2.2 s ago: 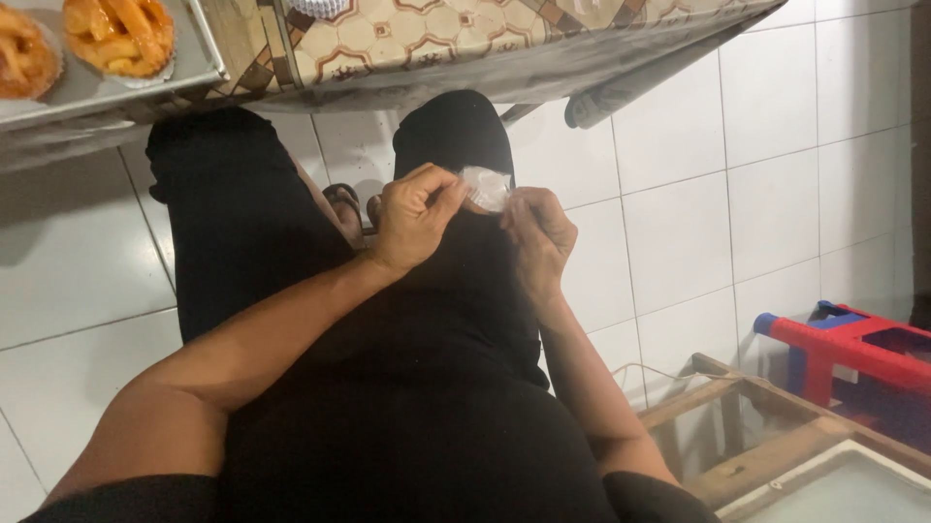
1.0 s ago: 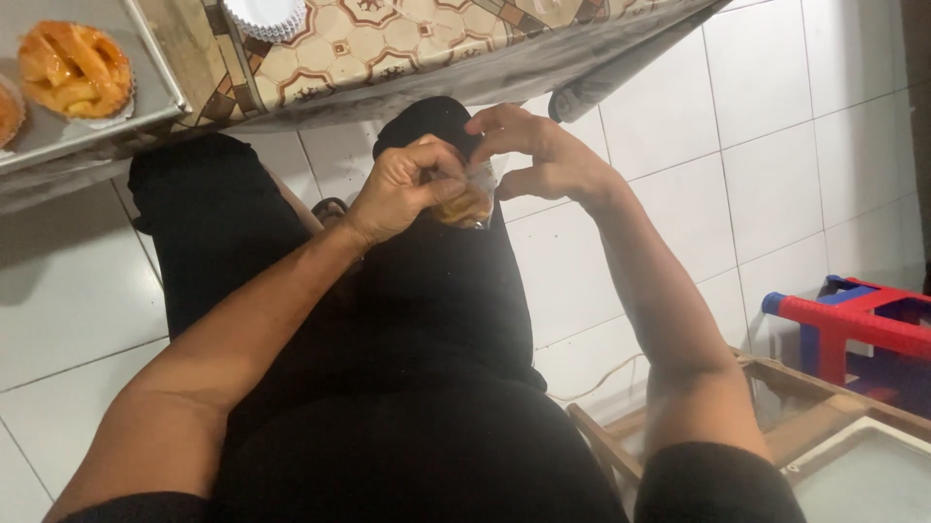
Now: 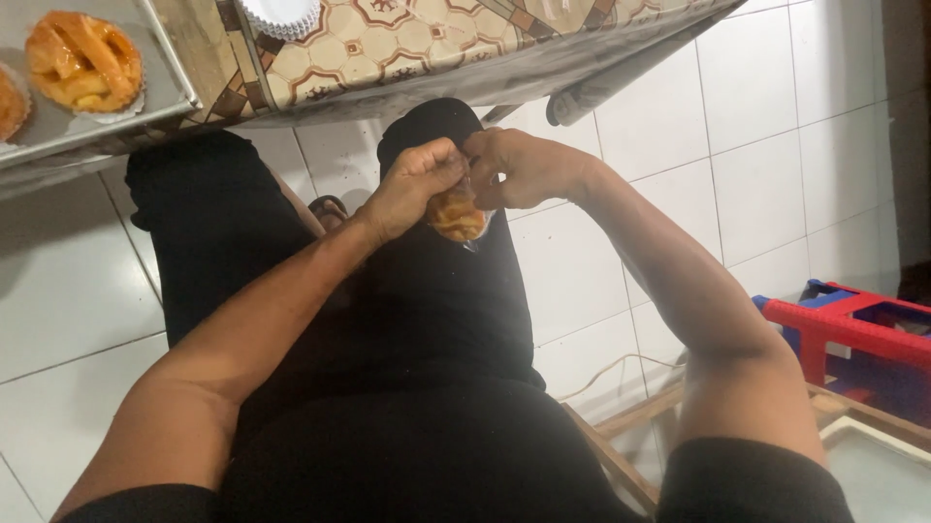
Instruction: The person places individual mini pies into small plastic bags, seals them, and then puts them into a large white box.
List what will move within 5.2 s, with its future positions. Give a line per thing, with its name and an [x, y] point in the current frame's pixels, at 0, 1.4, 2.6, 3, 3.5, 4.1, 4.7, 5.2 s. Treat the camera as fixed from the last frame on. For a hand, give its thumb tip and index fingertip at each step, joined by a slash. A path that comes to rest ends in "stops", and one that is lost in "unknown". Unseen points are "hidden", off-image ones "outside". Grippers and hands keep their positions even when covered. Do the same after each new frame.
mini pie in a clear plastic bag: [458, 214] [439, 202] [463, 178] [465, 200] [467, 208] [456, 209] stops
left hand: [463, 162]/[461, 178] [422, 143]/[430, 162] [456, 165]/[451, 158] [449, 207]/[450, 210] [443, 205]/[444, 219] [437, 214]/[433, 230] [436, 211]/[428, 222] [429, 216]/[419, 187]
right hand: [481, 200]/[472, 206] [572, 149]/[515, 159] [495, 183]/[497, 146] [496, 210]/[492, 196] [500, 209]/[509, 188] [486, 214]/[496, 194] [490, 211]/[496, 191] [497, 209]/[501, 183]

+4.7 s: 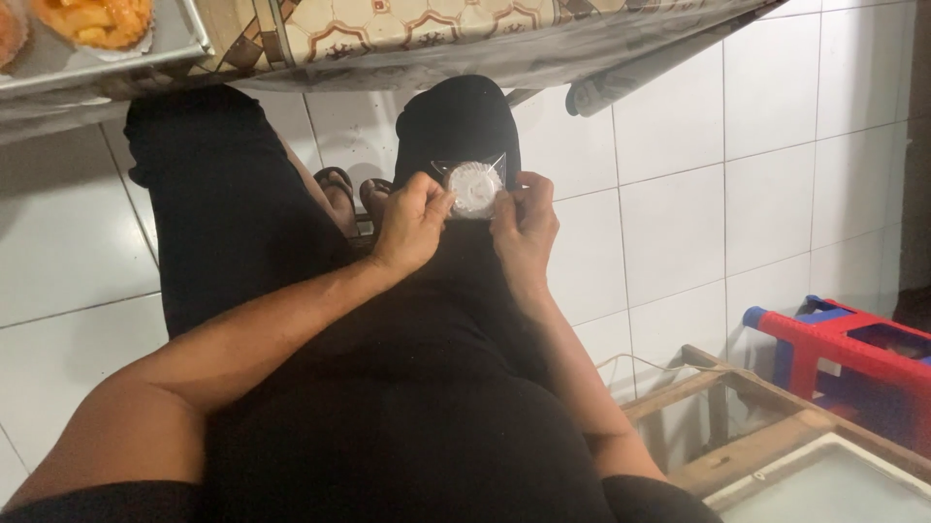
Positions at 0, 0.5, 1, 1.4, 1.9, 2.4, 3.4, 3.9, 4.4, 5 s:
mini pie in a clear plastic bag: [474, 189] [476, 187] [503, 190] [569, 204] [506, 198] [497, 204] outside outside hidden hidden
left hand: [452, 193]/[443, 203] [443, 197]/[436, 166] [481, 190]/[481, 170] [504, 188]/[519, 169] [496, 158]/[520, 214] [491, 166]/[514, 255] outside outside outside outside
right hand: [509, 198]/[516, 177] [515, 196]/[521, 169] [555, 198]/[558, 162] [632, 208]/[672, 180] [579, 209]/[604, 156] [523, 197]/[563, 88] outside outside outside outside

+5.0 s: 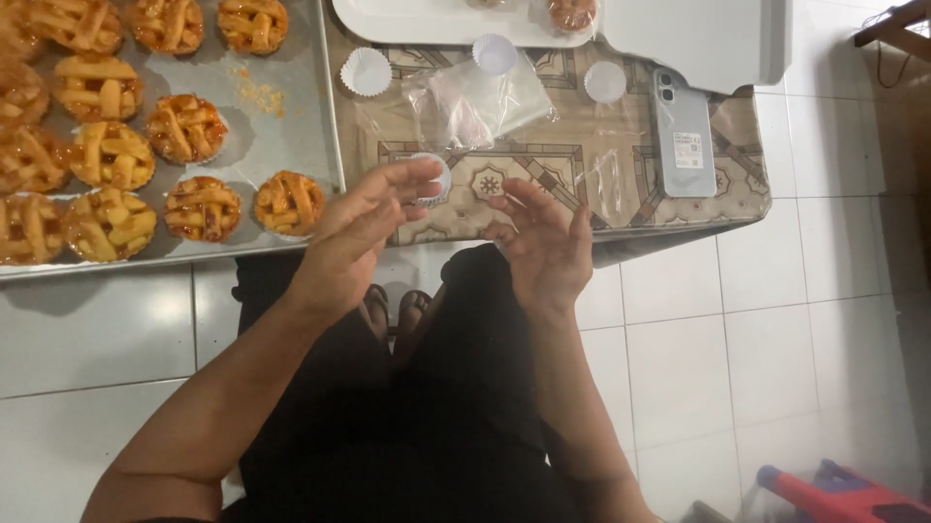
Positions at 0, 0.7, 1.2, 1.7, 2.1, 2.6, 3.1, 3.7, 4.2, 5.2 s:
empty clear plastic bag: hidden hidden hidden hidden hidden hidden hidden hidden [457, 110] [424, 188]
left hand: [395, 205]/[431, 166] [393, 314]/[385, 272] [362, 314]/[363, 294] [244, 271]/[249, 254] [319, 301]/[327, 289] [362, 333]/[370, 320] [421, 142]/[428, 153] [452, 125]/[446, 133] [434, 113]/[432, 123] [390, 111]/[443, 161]
right hand: [588, 212]/[515, 185] [508, 247]/[485, 251] [472, 170]/[468, 155] [509, 155]/[507, 146] [424, 184]/[415, 170] [428, 197]/[418, 197] [509, 145]/[514, 109] [505, 123]/[511, 90] [507, 117]/[512, 93] [517, 182]/[554, 121]

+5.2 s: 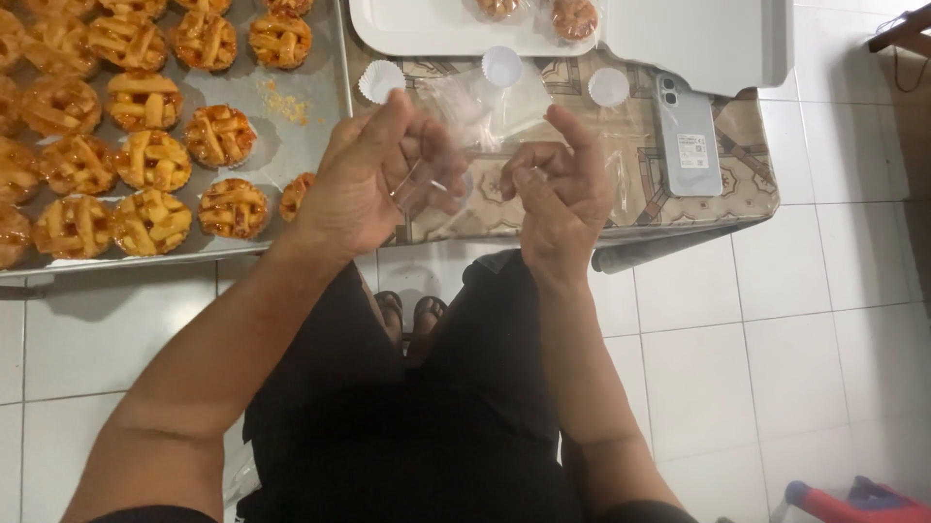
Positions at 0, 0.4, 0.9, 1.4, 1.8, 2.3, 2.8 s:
empty clear plastic bag: [431, 171] [444, 175] [432, 179] [451, 190] [461, 197] [463, 207] [468, 207]
left hand: [399, 98]/[449, 148] [478, 204]/[477, 212] [449, 217]/[440, 225] [452, 227]/[437, 228] [461, 229]/[446, 230] [469, 240]/[456, 242] [468, 242]/[455, 244]
right hand: [519, 169]/[552, 111] [546, 203]/[578, 148] [597, 248]/[596, 220] [697, 245]/[713, 220] [726, 225]/[760, 201] [662, 209]/[674, 177] [744, 227]/[772, 196]

